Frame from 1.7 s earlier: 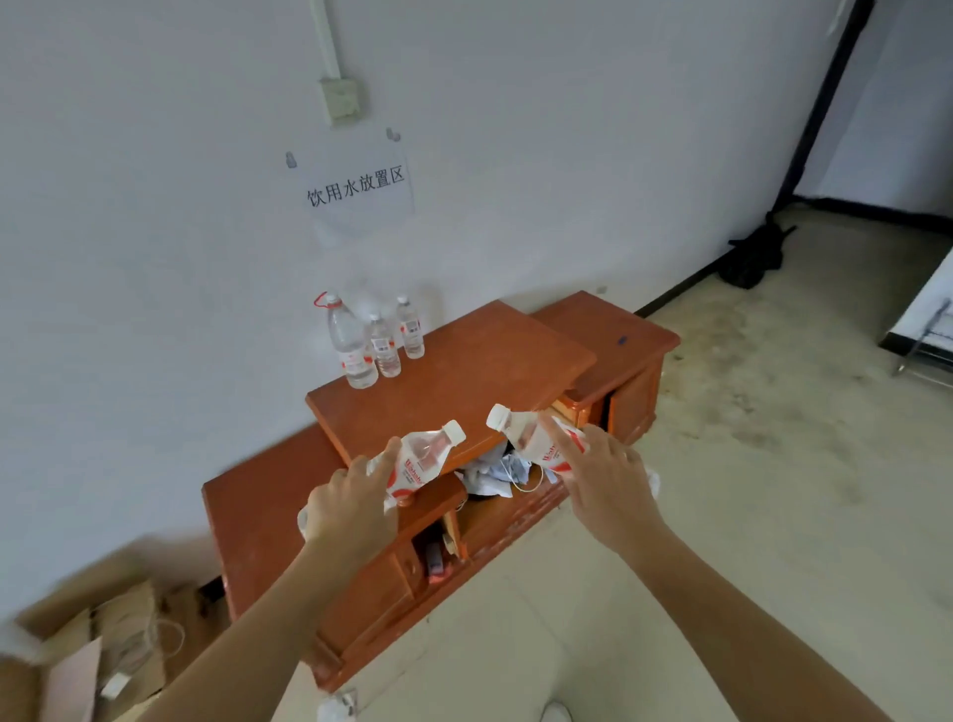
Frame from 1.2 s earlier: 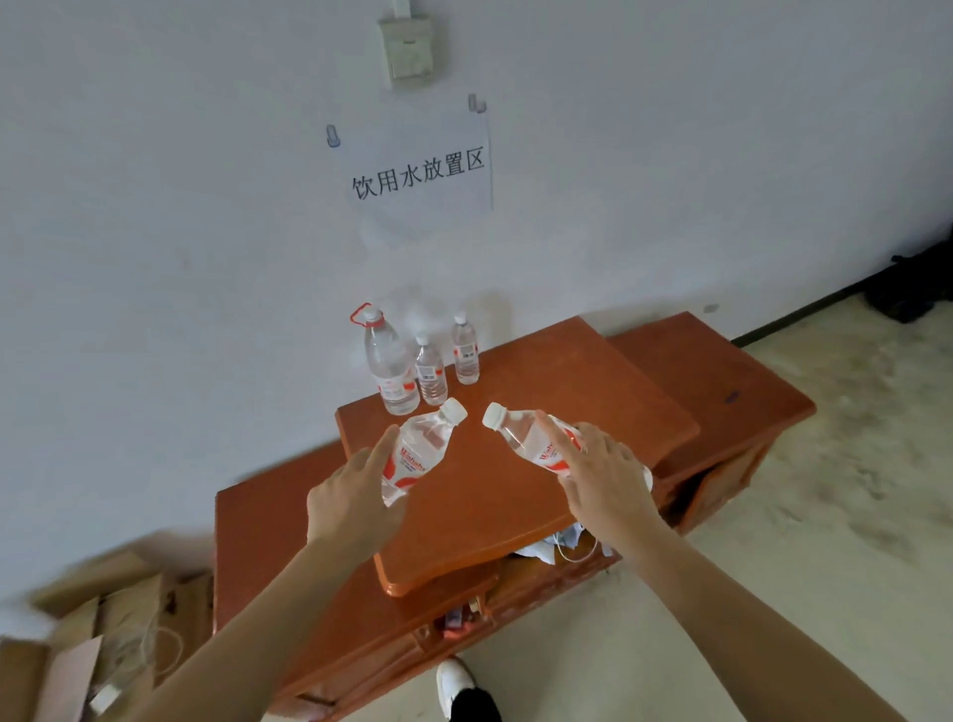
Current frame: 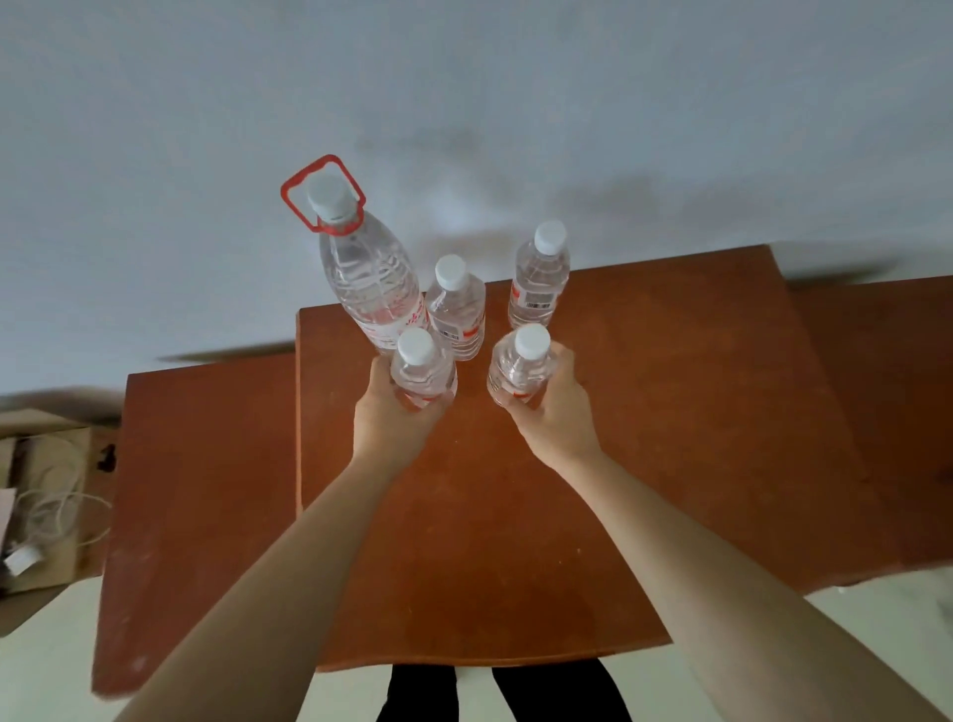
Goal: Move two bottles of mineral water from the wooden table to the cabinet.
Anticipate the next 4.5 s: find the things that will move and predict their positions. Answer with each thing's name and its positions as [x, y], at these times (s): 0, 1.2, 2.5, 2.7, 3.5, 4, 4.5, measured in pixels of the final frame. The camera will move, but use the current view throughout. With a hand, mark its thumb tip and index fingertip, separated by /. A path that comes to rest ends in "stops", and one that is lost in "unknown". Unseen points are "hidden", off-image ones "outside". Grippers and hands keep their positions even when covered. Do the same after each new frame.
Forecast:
small white-capped water bottle: [423, 371] outside hidden hidden hidden hidden hidden
small white-capped water bottle: [521, 368] outside hidden hidden hidden hidden hidden

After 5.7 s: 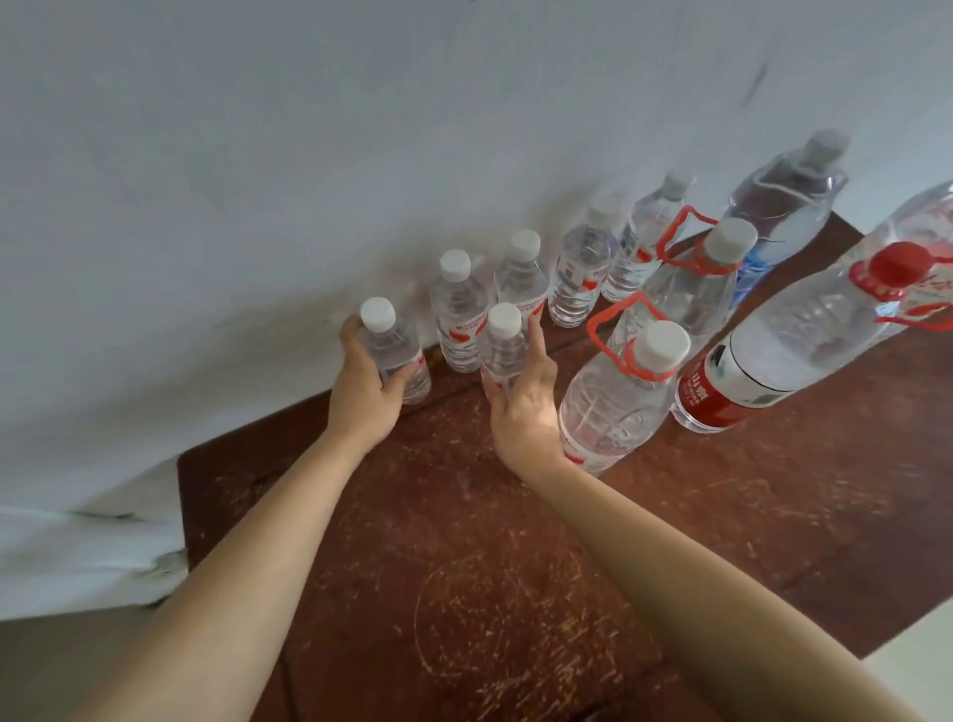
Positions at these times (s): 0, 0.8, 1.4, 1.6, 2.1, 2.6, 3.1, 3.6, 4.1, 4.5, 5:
small white-capped water bottle: [393, 351] [376, 578] [423, 563] [540, 628] hidden hidden hidden hidden hidden hidden hidden
small white-capped water bottle: [505, 354] [496, 568] [540, 579] [730, 671] hidden hidden hidden hidden hidden hidden hidden
left hand: [416, 362]/[362, 311] [393, 608]/[366, 519] [445, 597]/[394, 505] [536, 658]/[517, 552] unknown
right hand: [495, 380]/[535, 320] [481, 601]/[526, 520] [514, 615]/[570, 559] [699, 717]/[793, 674] unknown

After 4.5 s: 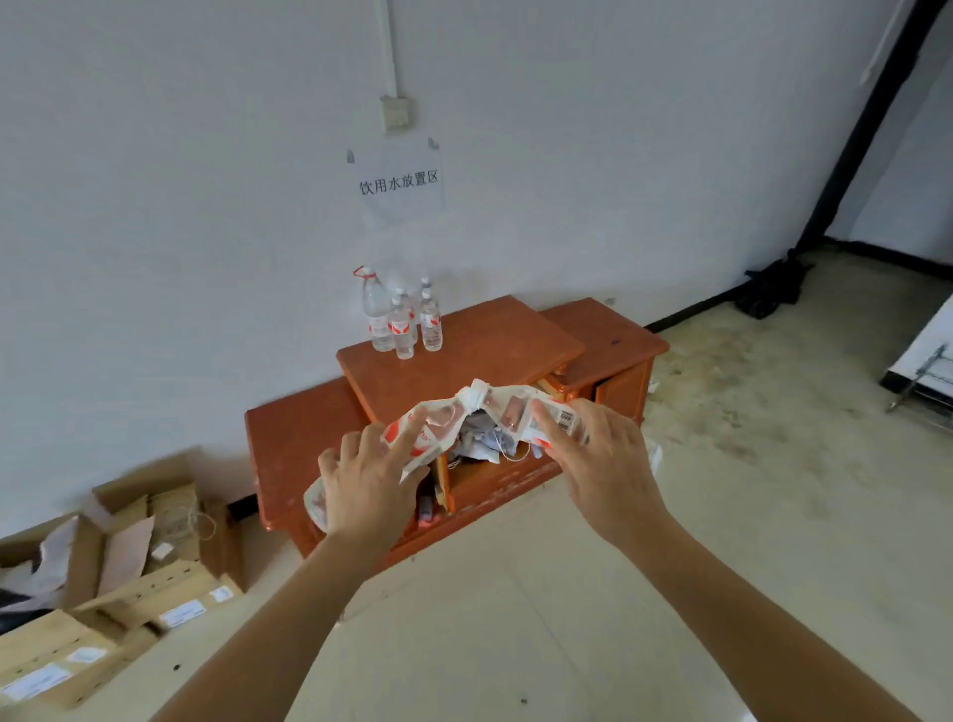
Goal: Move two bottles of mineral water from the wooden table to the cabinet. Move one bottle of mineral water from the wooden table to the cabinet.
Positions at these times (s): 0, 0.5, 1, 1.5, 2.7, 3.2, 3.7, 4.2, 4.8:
small white-capped water bottle: [405, 439] [477, 282] [410, 247] [386, 280] [379, 295] [383, 298] [392, 298] [392, 298] hidden
small white-capped water bottle: [536, 420] [542, 296] [459, 272] [440, 332] [426, 351] [421, 335] [420, 339] [420, 339] hidden
left hand: [421, 472]/[414, 412] [468, 316]/[451, 284] [414, 290]/[381, 269] [395, 325]/[371, 325] [386, 329]/[367, 329] [389, 337]/[369, 332] [389, 353]/[373, 353] [323, 232]/[296, 217] [26, 298]/outside
right hand: [560, 458]/[546, 401] [549, 319]/[546, 278] [469, 285]/[465, 256] [434, 327]/[437, 317] [416, 347]/[427, 340] [413, 339]/[421, 324] [425, 336]/[435, 323] [350, 223]/[342, 202] [79, 245]/outside

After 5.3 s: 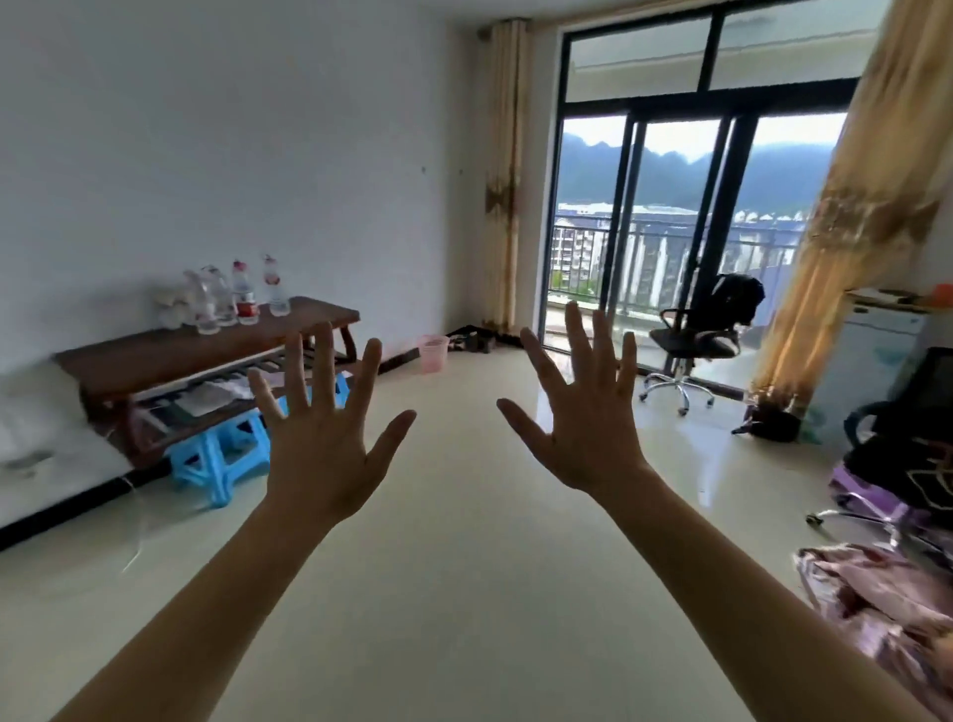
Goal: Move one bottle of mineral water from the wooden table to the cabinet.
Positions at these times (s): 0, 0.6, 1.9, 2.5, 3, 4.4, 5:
large water bottle with white cap and red handle: [203, 304] [203, 304] [203, 304] [203, 304] [193, 302] [174, 321] [265, 306]
left hand: [408, 412]/[370, 343] [256, 305]/[230, 277] [176, 263]/[158, 252] [166, 269]/[154, 258] [195, 276]/[177, 267] [160, 287]/[138, 294] [236, 271]/[241, 271]
right hand: [504, 398]/[530, 326] [329, 294]/[339, 260] [214, 262]/[223, 243] [199, 284]/[211, 267] [202, 304]/[212, 291] [183, 309]/[188, 293] [253, 305]/[262, 284]

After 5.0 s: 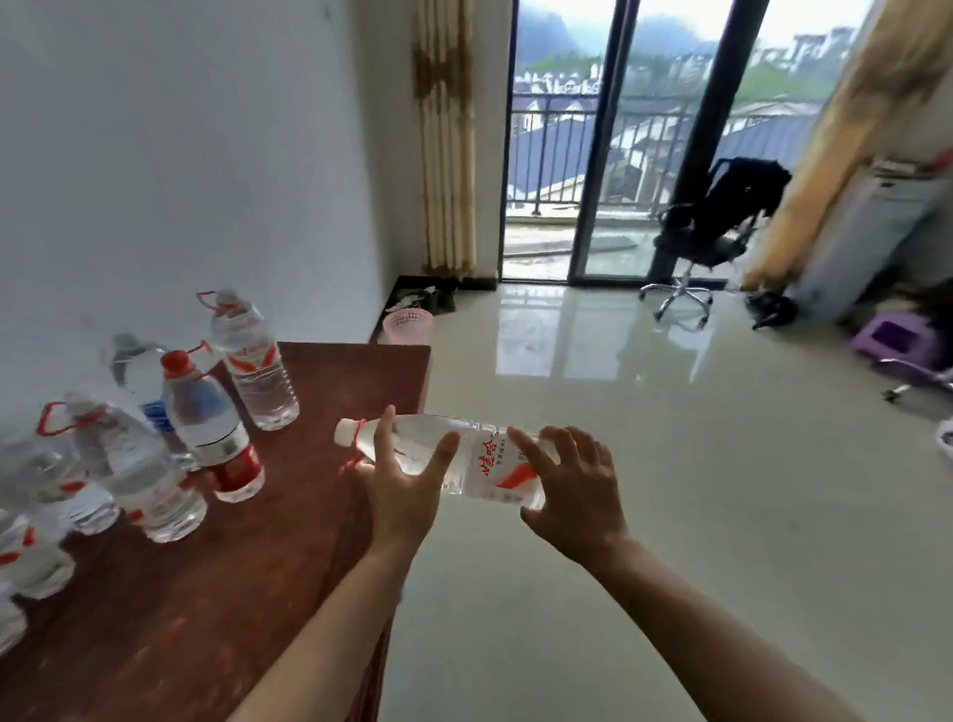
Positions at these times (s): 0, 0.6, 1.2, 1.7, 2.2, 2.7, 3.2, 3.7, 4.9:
large water bottle with white cap and red handle: [454, 459] outside outside hidden hidden hidden hidden hidden hidden
left hand: [454, 433]/[393, 403] outside outside unknown
right hand: [525, 507]/[519, 432] outside outside unknown

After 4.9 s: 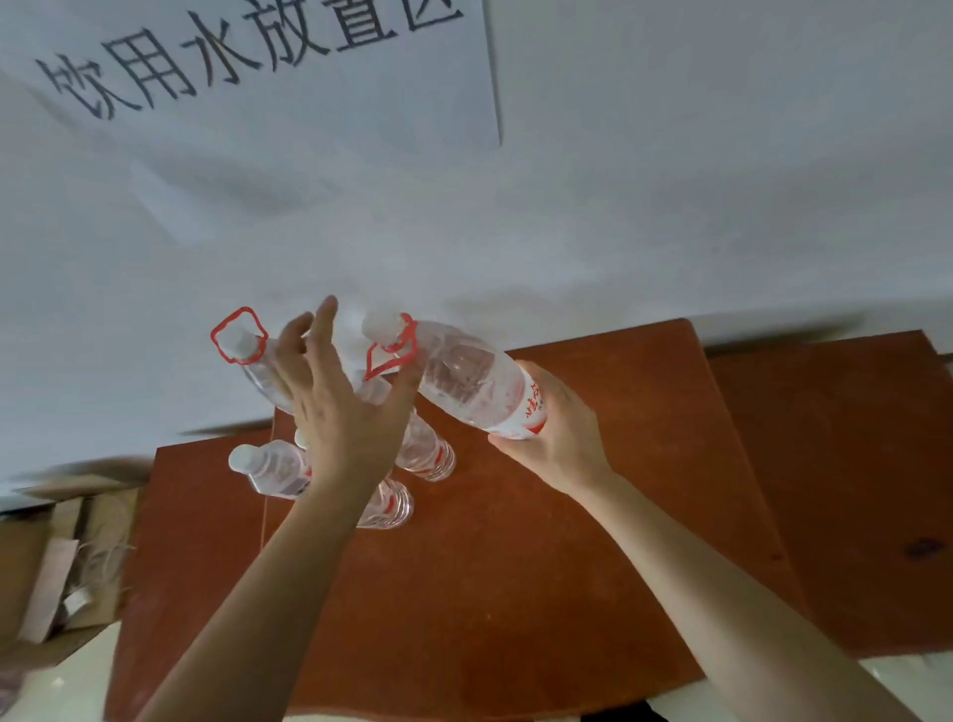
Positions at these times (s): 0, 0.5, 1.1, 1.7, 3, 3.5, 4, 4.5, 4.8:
large water bottle with white cap and red handle: [469, 380] [489, 405] [490, 449] [490, 449] hidden hidden hidden hidden hidden
left hand: [417, 350]/[352, 307] [458, 405]/[471, 357] [267, 311]/[223, 242] unknown
right hand: [482, 433]/[511, 370] [477, 458]/[503, 392] [535, 290]/[542, 201] unknown

